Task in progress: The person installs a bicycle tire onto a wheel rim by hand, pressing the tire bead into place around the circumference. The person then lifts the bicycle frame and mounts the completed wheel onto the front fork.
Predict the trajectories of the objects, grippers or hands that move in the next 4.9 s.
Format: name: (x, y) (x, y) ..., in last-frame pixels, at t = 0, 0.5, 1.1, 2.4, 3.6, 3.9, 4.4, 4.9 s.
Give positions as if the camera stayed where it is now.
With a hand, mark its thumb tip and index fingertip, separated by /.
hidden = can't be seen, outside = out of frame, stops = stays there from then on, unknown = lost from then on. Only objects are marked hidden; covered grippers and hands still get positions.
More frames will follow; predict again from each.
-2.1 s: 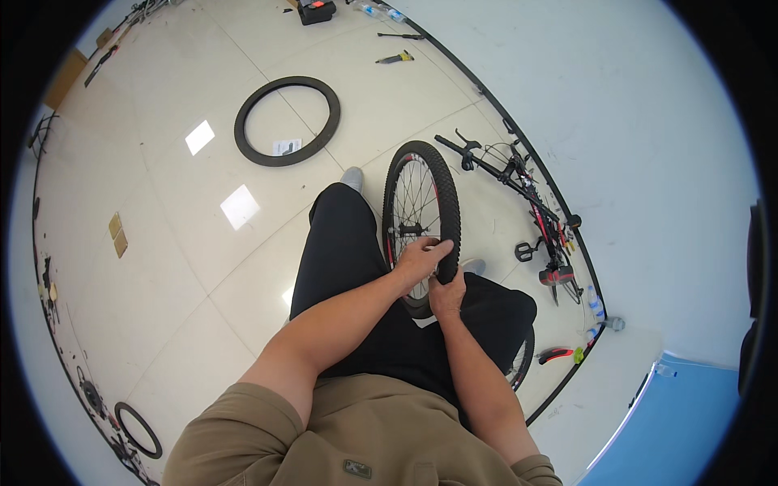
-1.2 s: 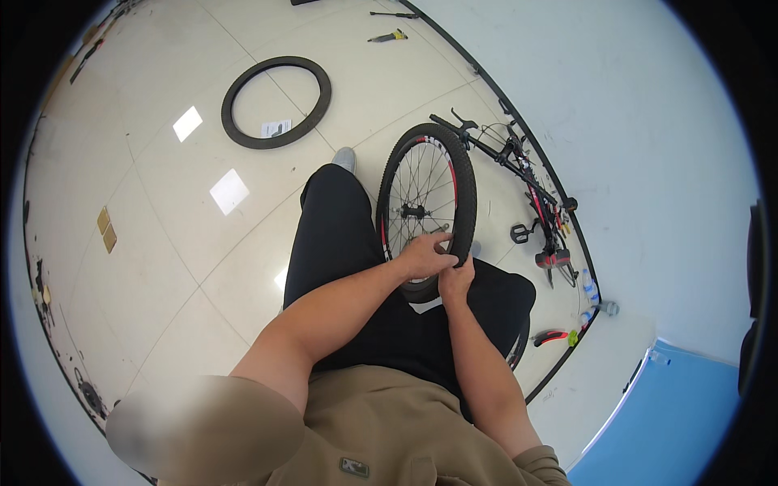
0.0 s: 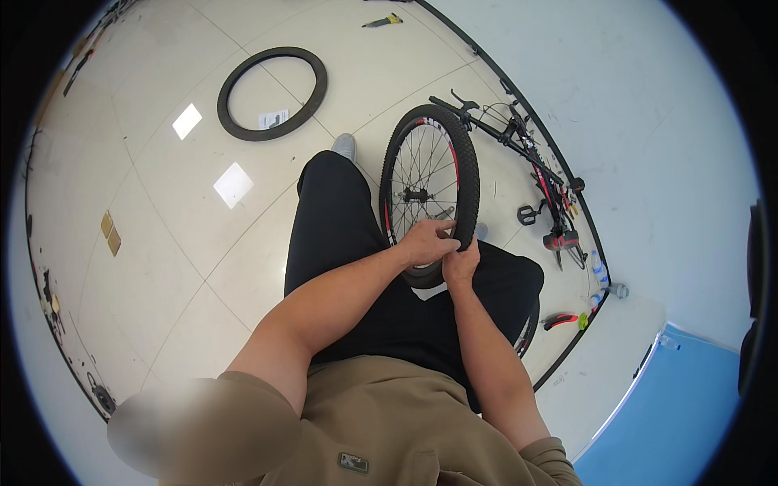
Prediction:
bicycle front wheel with knobby tire: (424, 196) (424, 195) (424, 195) (422, 194) (417, 193) (415, 193) (410, 194) (407, 192)
left hand: (455, 246)/(455, 223) (453, 243)/(456, 219) (454, 243)/(453, 219) (446, 236)/(441, 220) (383, 190)/(377, 196) (383, 192)/(383, 196) (380, 193)/(380, 196) (378, 193)/(377, 194)
right hand: (444, 236)/(455, 233) (443, 237)/(454, 233) (442, 237)/(454, 232) (436, 237)/(448, 232) (434, 232)/(449, 217) (432, 231)/(448, 219) (425, 235)/(443, 220) (424, 232)/(442, 216)

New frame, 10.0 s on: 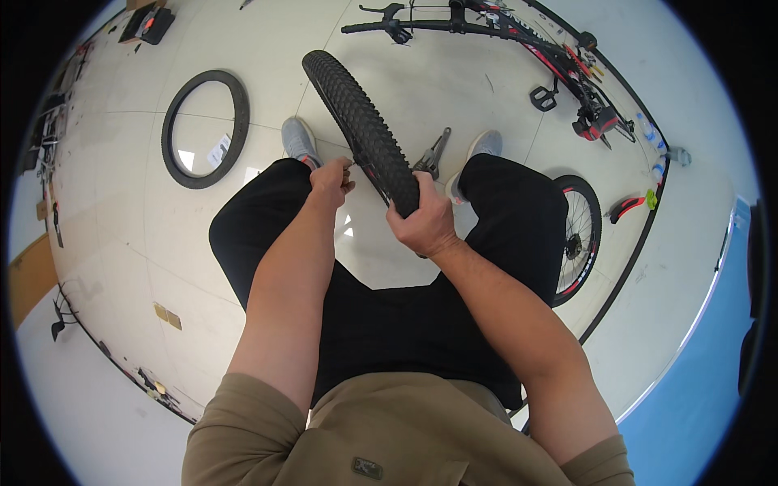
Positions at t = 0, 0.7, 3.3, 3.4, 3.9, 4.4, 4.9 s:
bicycle front wheel with knobby tire: (367, 151) (368, 152) (364, 149) (362, 155) (352, 160) (345, 159) (362, 150)
left hand: (347, 159)/(345, 166) (351, 161)/(344, 166) (347, 161)/(341, 164) (340, 161)/(339, 164) (329, 181)/(330, 171) (324, 186)/(325, 175) (342, 153)/(327, 146)
right hand: (393, 202)/(408, 175) (392, 202)/(408, 172) (388, 205)/(402, 178) (381, 210)/(396, 181) (369, 220)/(380, 194) (368, 220)/(379, 190) (382, 204)/(397, 179)

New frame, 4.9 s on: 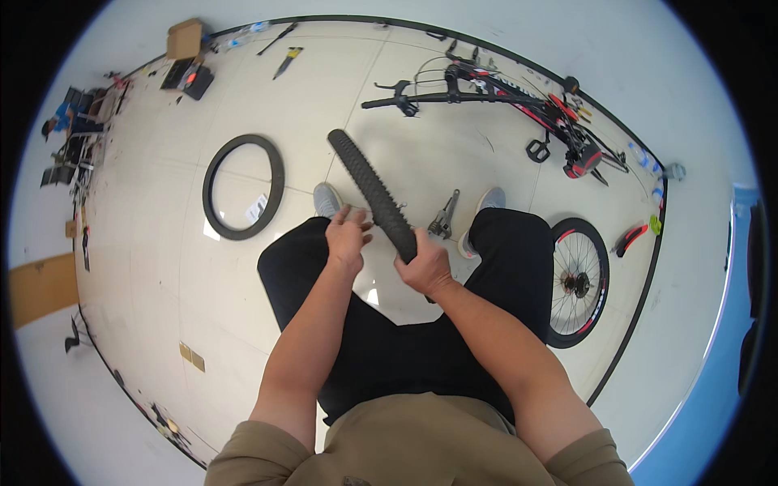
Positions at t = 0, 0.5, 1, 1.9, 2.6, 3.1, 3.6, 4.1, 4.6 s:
bicycle front wheel with knobby tire: (381, 209) (394, 219) (398, 220) (402, 218) (403, 219) (371, 233) (370, 232) (379, 226) (375, 224)
left hand: (364, 212)/(352, 208) (422, 266)/(416, 247) (431, 271)/(436, 244) (433, 272)/(438, 248) (418, 259)/(411, 235) (392, 236)/(378, 227) (356, 213)/(342, 205) (351, 212)/(339, 206) (348, 207)/(330, 201)
right hand: (398, 254)/(410, 232) (424, 247)/(437, 229) (438, 242)/(452, 228) (446, 241)/(459, 229) (433, 248)/(445, 233) (387, 287)/(397, 256) (372, 298)/(382, 272) (368, 298)/(374, 271) (364, 292)/(374, 272)

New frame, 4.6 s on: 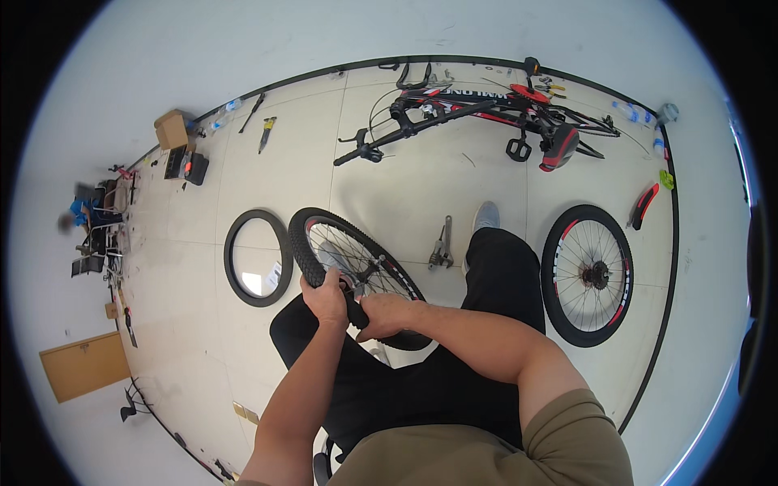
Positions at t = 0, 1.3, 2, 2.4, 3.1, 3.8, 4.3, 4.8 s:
left hand: (331, 268)/(318, 266) (330, 273)/(324, 275) (326, 272)/(317, 271) (325, 271)/(315, 271) (340, 260)/(336, 259) (337, 263)/(332, 265) stops
right hand: (362, 340)/(372, 319) (355, 338)/(365, 319) (349, 339)/(359, 319) (347, 334)/(358, 316) (365, 310)/(375, 302) (361, 315)/(372, 304) (355, 315)/(368, 309) (361, 317)/(372, 308)

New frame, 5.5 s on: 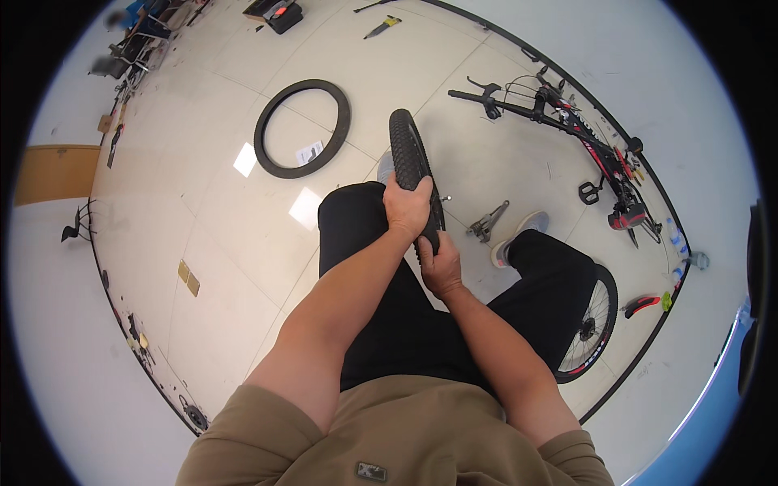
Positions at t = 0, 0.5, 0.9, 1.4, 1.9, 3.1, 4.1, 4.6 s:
bicycle front wheel with knobby tire: (419, 194) (424, 198) (430, 199) (432, 189) (440, 158) stops
black and red bicycle frame with handlebar: (590, 146) (590, 146) (590, 146) (590, 146) (590, 146) (603, 166) (638, 178) (627, 167)
left hand: (426, 177)/(413, 179) (418, 178)/(407, 179) (417, 179)/(406, 179) (426, 165)/(417, 168) (432, 144)/(427, 153) (404, 125)/(406, 139) (418, 118)/(416, 133) (419, 116)/(417, 129)
right hand: (419, 239)/(428, 236) (414, 239)/(426, 238) (413, 240)/(423, 237) (472, 198)/(468, 202) (525, 135)/(523, 138) (566, 151)/(561, 151) (639, 168)/(640, 171) (619, 150)/(619, 153)

